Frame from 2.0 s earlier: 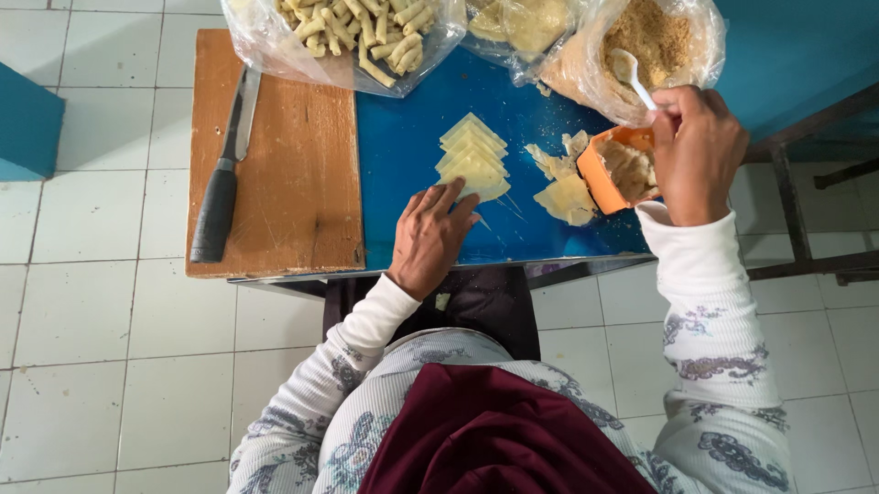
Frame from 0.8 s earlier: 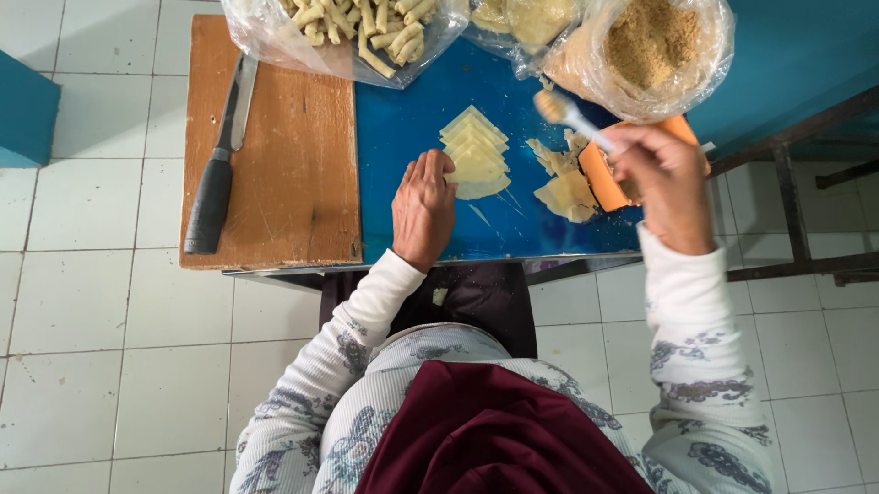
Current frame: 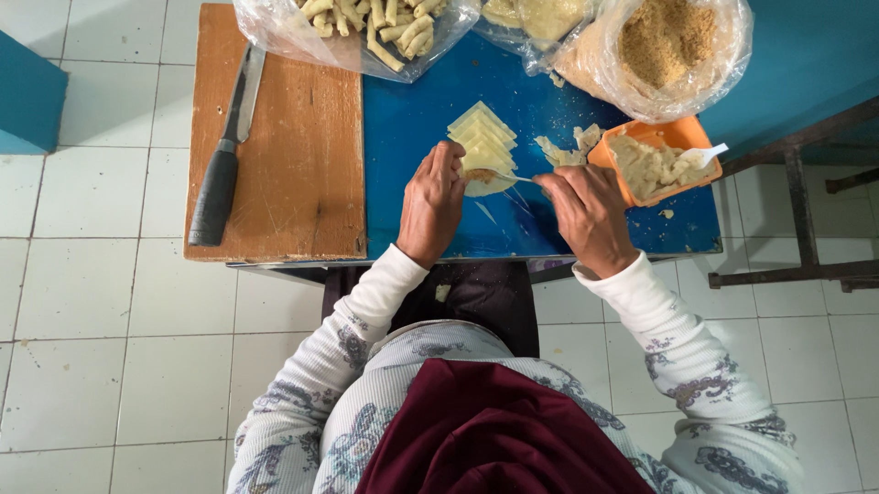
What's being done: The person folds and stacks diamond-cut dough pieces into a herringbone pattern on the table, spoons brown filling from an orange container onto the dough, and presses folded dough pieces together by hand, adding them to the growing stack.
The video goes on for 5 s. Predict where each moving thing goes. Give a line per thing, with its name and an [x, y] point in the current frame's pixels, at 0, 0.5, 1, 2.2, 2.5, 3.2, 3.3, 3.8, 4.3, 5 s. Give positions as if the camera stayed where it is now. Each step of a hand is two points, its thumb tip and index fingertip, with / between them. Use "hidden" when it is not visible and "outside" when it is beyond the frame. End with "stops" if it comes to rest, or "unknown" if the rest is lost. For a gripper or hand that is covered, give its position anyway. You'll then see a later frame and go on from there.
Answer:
white plastic spoon: [505, 177] [679, 80] [668, 63] stops
left hand: [461, 178]/[460, 155] [473, 189]/[468, 160] [470, 201]/[469, 165] [477, 210]/[475, 170] [480, 182]/[476, 171] [476, 180]/[472, 168] [477, 172]/[473, 165] [473, 154]/[468, 153] [469, 166]/[468, 156] [467, 169]/[461, 153]
right hand: [546, 187]/[540, 178] [716, 125]/[705, 112] [520, 186]/[521, 168] [503, 189]/[495, 176] [501, 166]/[500, 160] [490, 177]/[491, 164] [489, 177]/[491, 162] [486, 169]/[487, 154] [486, 165]/[487, 156] [498, 172]/[483, 152]

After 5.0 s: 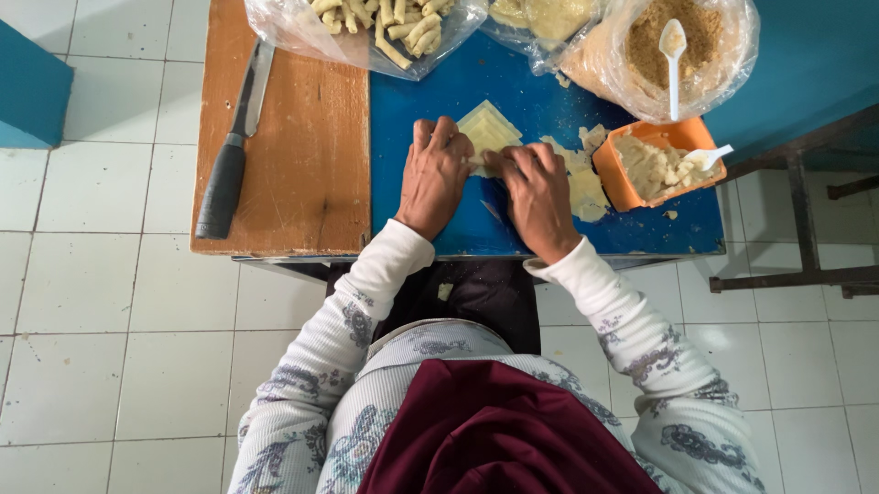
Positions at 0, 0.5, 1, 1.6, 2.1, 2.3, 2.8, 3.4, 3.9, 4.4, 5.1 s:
white plastic spoon: [673, 65] [673, 65] [673, 65] [673, 65] [675, 65] [686, 31] [685, 62] [664, 78] [667, 76] [515, 159] [508, 161]
thin yellow dough wrapper: [481, 162] [483, 136] [497, 98] hidden hidden hidden hidden hidden hidden hidden hidden
left hand: [471, 168]/[465, 153] [468, 191]/[475, 160] [482, 198]/[492, 169] [481, 201]/[491, 171] [479, 203]/[489, 174] [478, 203]/[488, 175] [478, 201]/[489, 174] [470, 193]/[481, 168] [467, 177]/[448, 163] [463, 171]/[453, 163] [458, 169]/[450, 159]
right hand: [502, 172]/[488, 152] [523, 135]/[484, 101] [494, 89]/[498, 46] [683, 92]/[709, 65] [693, 106]/[691, 97] [717, 63]/[709, 63] [718, 109]/[709, 92] [690, 109]/[688, 90] [699, 108]/[693, 90] [554, 171]/[545, 162] [560, 174]/[548, 161]

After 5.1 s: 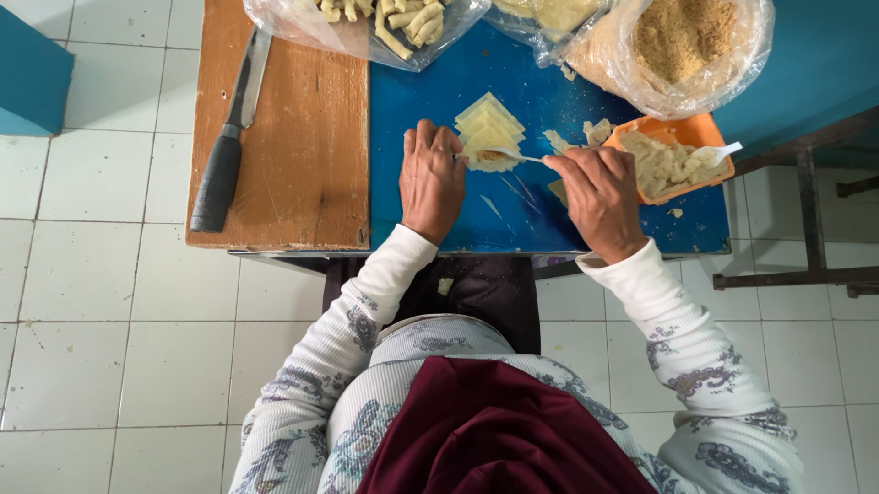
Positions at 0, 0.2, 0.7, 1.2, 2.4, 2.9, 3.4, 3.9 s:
white plastic spoon: [511, 155] [558, 134] [684, 48] stops
left hand: [460, 162]/[452, 152] [462, 160]/[458, 151] [467, 149]/[462, 152] [468, 151]/[467, 138] [478, 142]/[481, 145] [475, 139]/[480, 133] [463, 143]/[471, 140] [478, 146]/[480, 138]
right hand: [563, 169]/[551, 156] [607, 153]/[599, 146] [620, 127]/[593, 115] [520, 159]/[526, 154] [504, 146]/[507, 140] [496, 156]/[495, 145] stops

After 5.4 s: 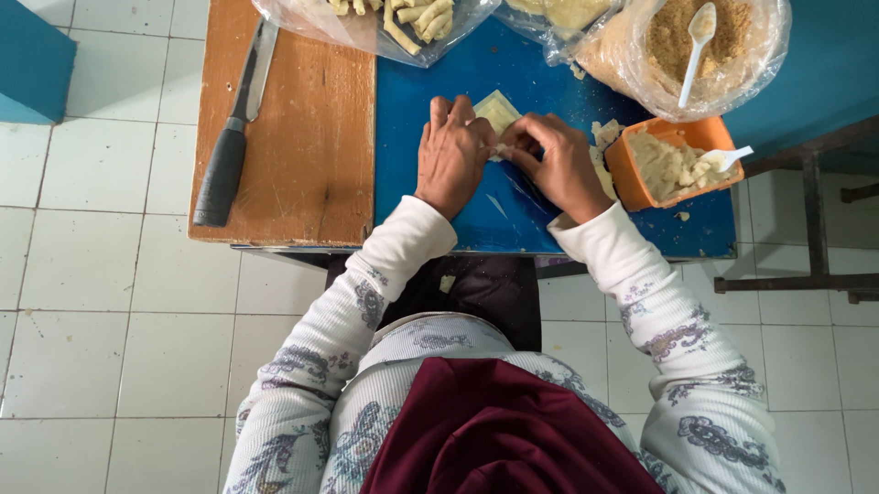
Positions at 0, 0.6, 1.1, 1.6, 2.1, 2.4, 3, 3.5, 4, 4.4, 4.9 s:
white plastic spoon: [695, 49] [695, 49] [695, 49] [695, 49] [695, 49] [695, 49] [695, 49] [696, 42] [681, 57] [690, 61] [523, 139]
thin yellow dough wrapper: [500, 148] [497, 142] [489, 129] [494, 118] [516, 96] hidden hidden hidden hidden hidden hidden
left hand: [487, 151]/[487, 144] [489, 148]/[489, 135] [478, 169]/[485, 140] [481, 172]/[488, 144] [484, 173]/[489, 146] [482, 173]/[489, 146] [477, 175]/[487, 147] [479, 174]/[488, 145] [472, 167]/[471, 145] [474, 156]/[461, 140] [472, 146]/[463, 128]
right hand: [504, 152]/[512, 138] [504, 148]/[507, 132] [514, 136]/[496, 110] [497, 129]/[484, 81] [520, 93]/[514, 71] outside [730, 80]/[726, 85] [702, 87]/[709, 98] [709, 94]/[705, 88] [720, 101]/[714, 79] [560, 152]/[552, 144]

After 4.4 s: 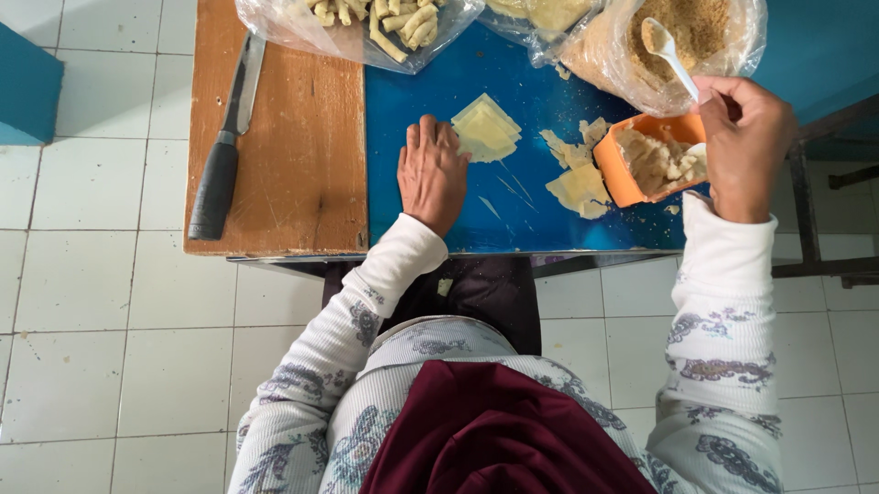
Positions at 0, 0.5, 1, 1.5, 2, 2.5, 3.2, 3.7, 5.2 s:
white plastic spoon: [672, 58] [513, 140] [502, 142] [573, 107] [705, 34] stops
left hand: [465, 159]/[451, 143] [462, 149]/[453, 131] [454, 141]/[454, 114] [464, 140]/[464, 120] [479, 169]/[471, 136] [481, 170]/[474, 135] [470, 136]/[472, 136] [475, 149]/[472, 135] [457, 123]/[458, 104]
right hand: [703, 95]/[697, 74] [550, 151]/[541, 144] [550, 145]/[547, 140] [624, 132]/[620, 128] [558, 140]/[544, 127] [516, 145]/[510, 135] [497, 127]/[503, 124] [491, 142]/[493, 130] [497, 128]/[483, 107]

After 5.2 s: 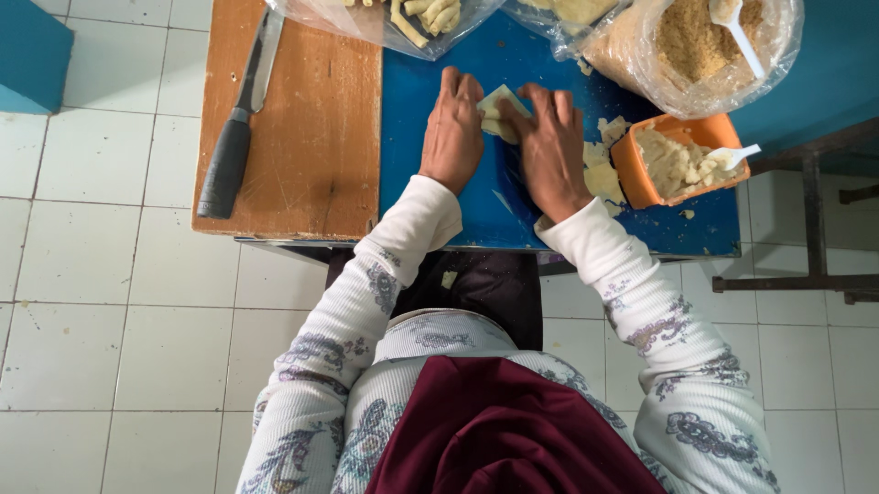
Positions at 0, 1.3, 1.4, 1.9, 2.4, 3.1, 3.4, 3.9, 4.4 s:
white plastic spoon: [738, 33] [738, 33] [738, 33] [734, 29] [694, 60] [641, 105] [511, 186] [501, 196] [692, 86]
thin yellow dough wrapper: [503, 100] [522, 120] [533, 118] [496, 173] [486, 186] [478, 185] stops
left hand: [472, 114]/[474, 95] [505, 105]/[504, 82] [517, 115]/[519, 85] [462, 172]/[480, 122] [454, 183]/[471, 129] [458, 197]/[442, 158] [457, 199]/[441, 165] [461, 194]/[454, 178] [455, 196]/[448, 169]
right hand: [512, 123]/[499, 100] outside outside [750, 71]/[759, 71] [733, 91]/[729, 97] [676, 135]/[671, 127] [551, 194]/[549, 188] [541, 203]/[542, 195] [735, 128]/[725, 136]

